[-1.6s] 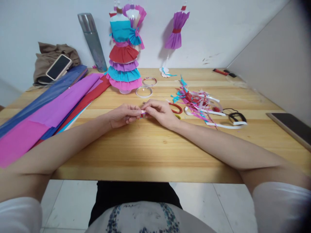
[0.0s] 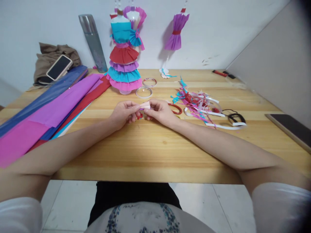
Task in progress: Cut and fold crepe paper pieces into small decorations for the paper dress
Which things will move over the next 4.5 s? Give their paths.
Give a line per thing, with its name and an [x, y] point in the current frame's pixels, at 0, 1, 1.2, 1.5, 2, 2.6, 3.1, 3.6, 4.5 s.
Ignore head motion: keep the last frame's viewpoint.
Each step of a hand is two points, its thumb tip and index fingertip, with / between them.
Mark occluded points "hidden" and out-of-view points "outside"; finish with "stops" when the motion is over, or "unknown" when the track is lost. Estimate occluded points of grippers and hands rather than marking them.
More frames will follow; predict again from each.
small folded purple and pale pink paper strip: [145, 106] [142, 107] [142, 108] [142, 109] [142, 109] [133, 99] [136, 103] [141, 106] [140, 107]
left hand: [143, 106]/[139, 111] [145, 108]/[140, 108] [143, 111]/[141, 108] [142, 111]/[142, 104] [146, 112]/[141, 110] [132, 103]/[129, 103] [139, 104]/[136, 103] [143, 109]/[139, 102] [144, 110]/[142, 111]
right hand: [140, 112]/[144, 110] [142, 109]/[142, 108] [140, 110]/[141, 110] [142, 111]/[141, 110] [143, 110]/[143, 110] [145, 108]/[143, 103] [144, 110]/[141, 103] [143, 110]/[143, 111] [141, 112]/[143, 114]

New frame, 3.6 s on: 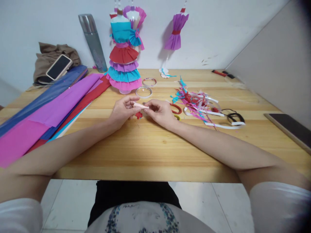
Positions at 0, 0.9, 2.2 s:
small folded purple and pale pink paper strip: [141, 106] [140, 107] [135, 102]
scissors with red and yellow handles: [174, 111] [174, 111] [162, 113]
left hand: [143, 108]/[139, 101] [144, 110]/[142, 111] [141, 103]/[139, 105]
right hand: [143, 110]/[143, 111] [141, 111]/[142, 113] [165, 115]/[156, 110]

